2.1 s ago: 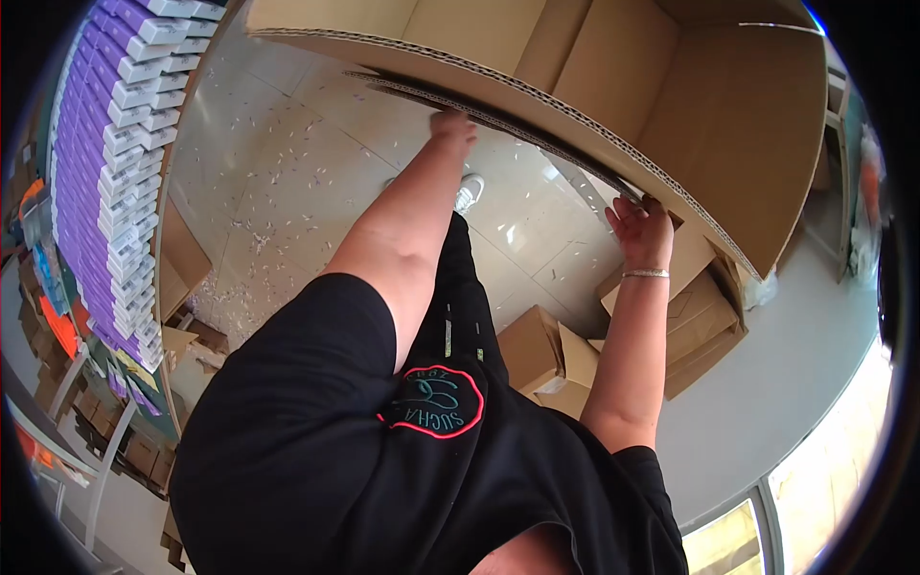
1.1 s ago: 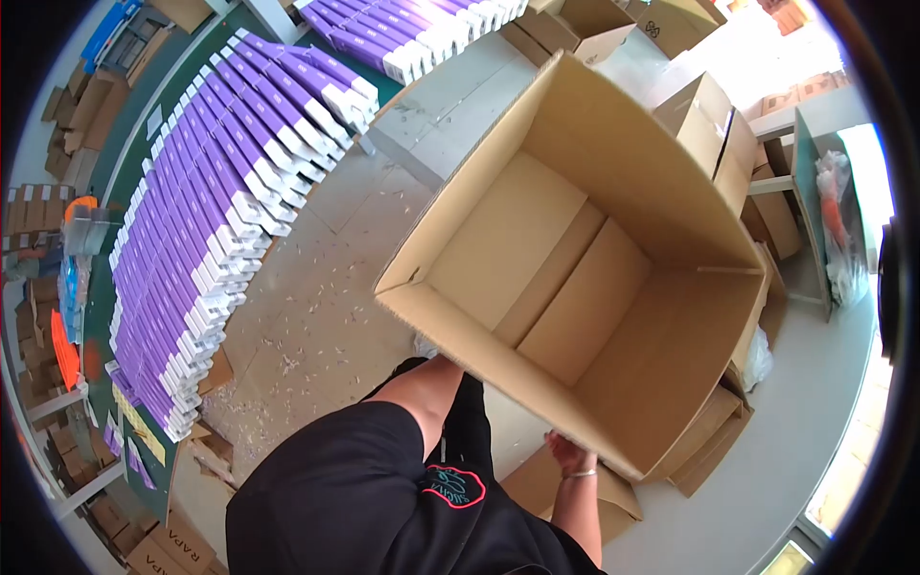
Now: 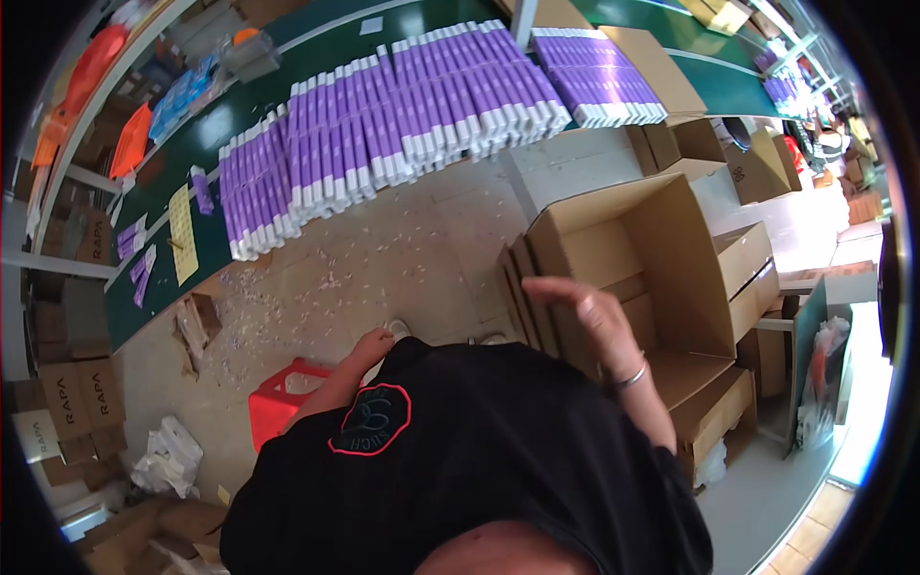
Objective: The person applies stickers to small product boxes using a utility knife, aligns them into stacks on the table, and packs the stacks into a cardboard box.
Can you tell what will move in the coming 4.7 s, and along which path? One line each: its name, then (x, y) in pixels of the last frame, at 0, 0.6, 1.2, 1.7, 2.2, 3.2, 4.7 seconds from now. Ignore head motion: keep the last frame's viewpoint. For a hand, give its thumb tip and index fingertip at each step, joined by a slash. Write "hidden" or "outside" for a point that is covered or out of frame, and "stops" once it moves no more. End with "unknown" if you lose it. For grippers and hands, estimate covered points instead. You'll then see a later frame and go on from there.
single purple and white product box: (201, 190) (201, 190) (201, 190) (196, 189) (202, 160) (203, 145) (203, 145)
left hand: (389, 342)/(390, 344) (298, 367)/(304, 368) (252, 336)/(257, 333) (201, 200)/(191, 201) (200, 174)/(199, 174) (183, 185)/(175, 174) (203, 218)/(201, 203)
right hand: (579, 300)/(536, 288) (133, 298)/(145, 325) unknown

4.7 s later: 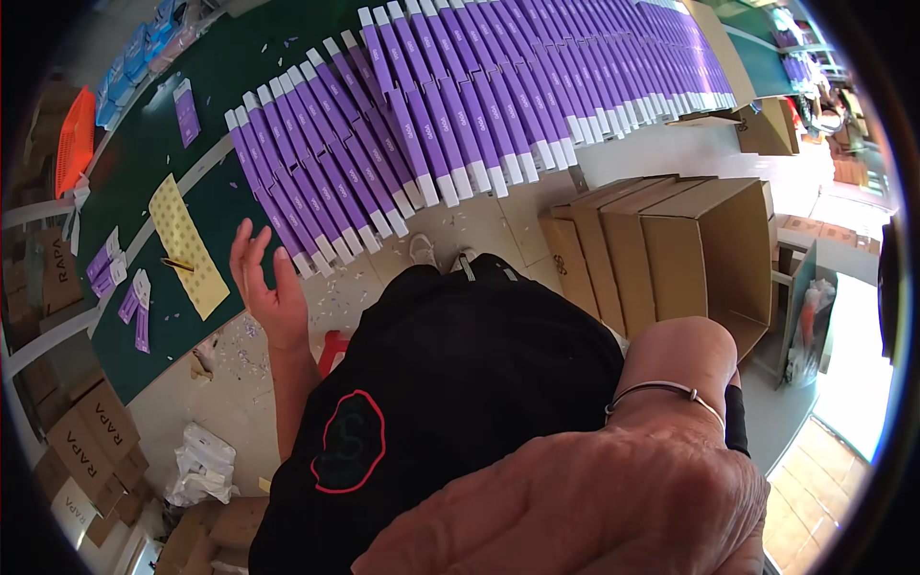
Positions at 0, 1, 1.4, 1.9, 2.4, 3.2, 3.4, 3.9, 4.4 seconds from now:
left hand: (282, 254)/(271, 228) (428, 212)/(423, 185) (456, 204)/(442, 176) (454, 196)/(447, 173) (484, 162)/(499, 143) (496, 152)/(509, 138) (516, 129)/(538, 115) (532, 123)/(549, 111) (534, 119)/(553, 111)
right hand: (777, 450)/(708, 477) (528, 236)/(518, 231) (498, 221)/(504, 208) (491, 225)/(497, 215) (500, 227)/(502, 219) (534, 183)/(549, 187) (536, 187)/(550, 187) (558, 172)/(561, 173) (585, 125)/(590, 133)

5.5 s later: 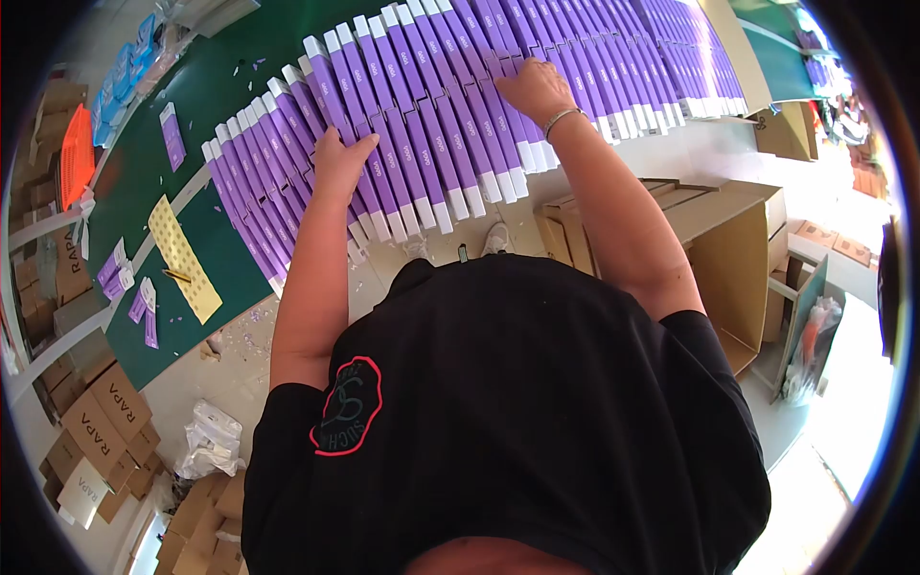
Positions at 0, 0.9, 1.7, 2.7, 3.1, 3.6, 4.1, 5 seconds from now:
batch of purple and white product boxes: (420, 108) (428, 102) (432, 102) (323, 134) (279, 160) (289, 154) (286, 170) (274, 174)
left hand: (370, 140)/(357, 132) (377, 130)/(355, 136) (391, 126)/(376, 127) (317, 210)/(253, 225) (292, 223)/(254, 249) (305, 226)/(285, 242) (309, 224)/(296, 242) (271, 228)/(244, 258)
right hand: (508, 81)/(524, 82) (469, 67)/(509, 61) (460, 73)/(498, 65) (346, 83)/(368, 28) (297, 114)/(289, 71) (322, 130)/(310, 89) (322, 141)/(302, 101) (294, 145)/(292, 106)

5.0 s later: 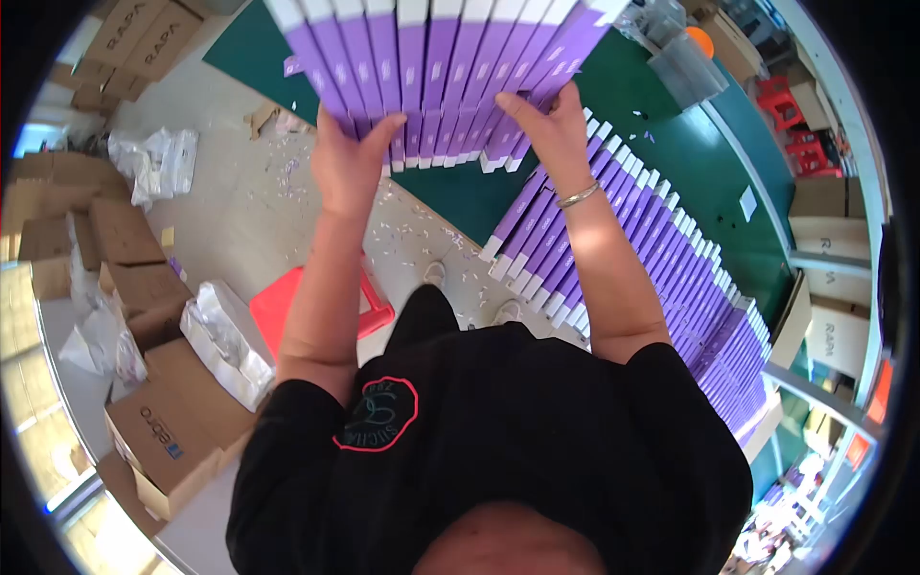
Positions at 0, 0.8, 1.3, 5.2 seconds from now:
batch of purple and white product boxes: (448, 103) (437, 88) (449, 115) hidden
left hand: (395, 118)/(351, 102) (401, 73)/(383, 64) (415, 94)/(397, 90) unknown
right hand: (499, 105)/(535, 88) (480, 92)/(499, 123) (498, 136)/(498, 160) unknown

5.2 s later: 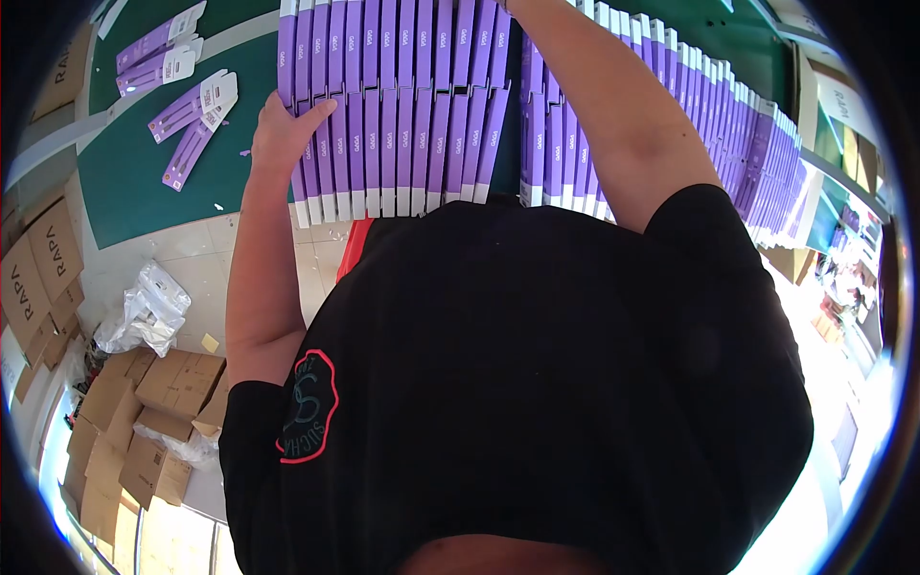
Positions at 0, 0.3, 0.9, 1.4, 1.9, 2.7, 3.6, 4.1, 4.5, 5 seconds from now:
batch of purple and white product boxes: hidden hidden (392, 90) (393, 89) (385, 93) (390, 48) outside outside outside outside

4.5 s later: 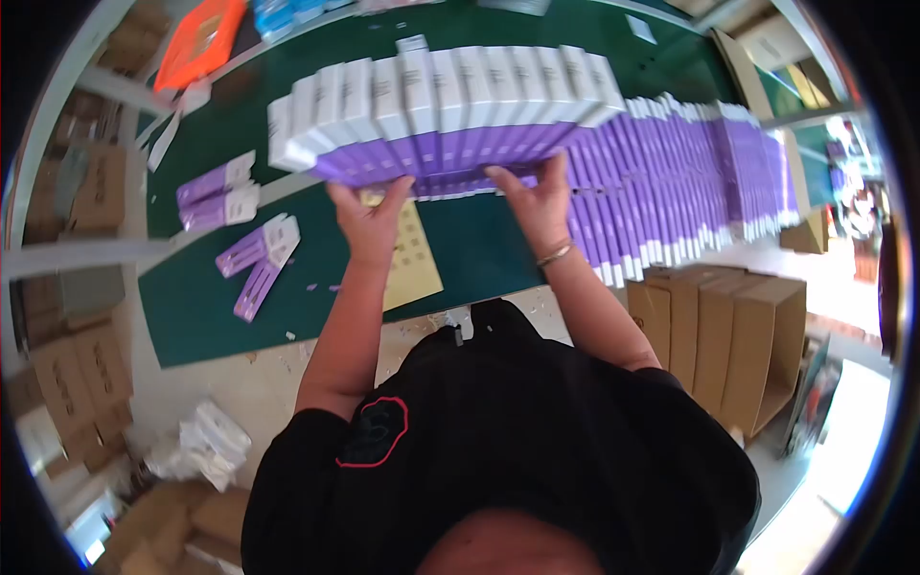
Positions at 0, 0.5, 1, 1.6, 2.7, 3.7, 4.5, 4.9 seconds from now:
batch of purple and white product boxes: (446, 137) (387, 118) (402, 94) (821, 395) hidden (767, 395) (736, 369) (727, 359)
left hand: (402, 185)/(349, 165) (359, 159)/(321, 134) (346, 163)/(291, 133) (743, 370)/(774, 358) (827, 410)/(843, 397) (769, 385)/(775, 358) (741, 357)/(740, 333) (732, 347)/(729, 324)
right hand: (489, 174)/(526, 153) (448, 171)/(511, 123) (465, 191)/(574, 133) (773, 431)/(825, 431) (812, 453)/(813, 457) (765, 414)/(761, 415) (738, 386)/(730, 387) (730, 375)/(722, 377)

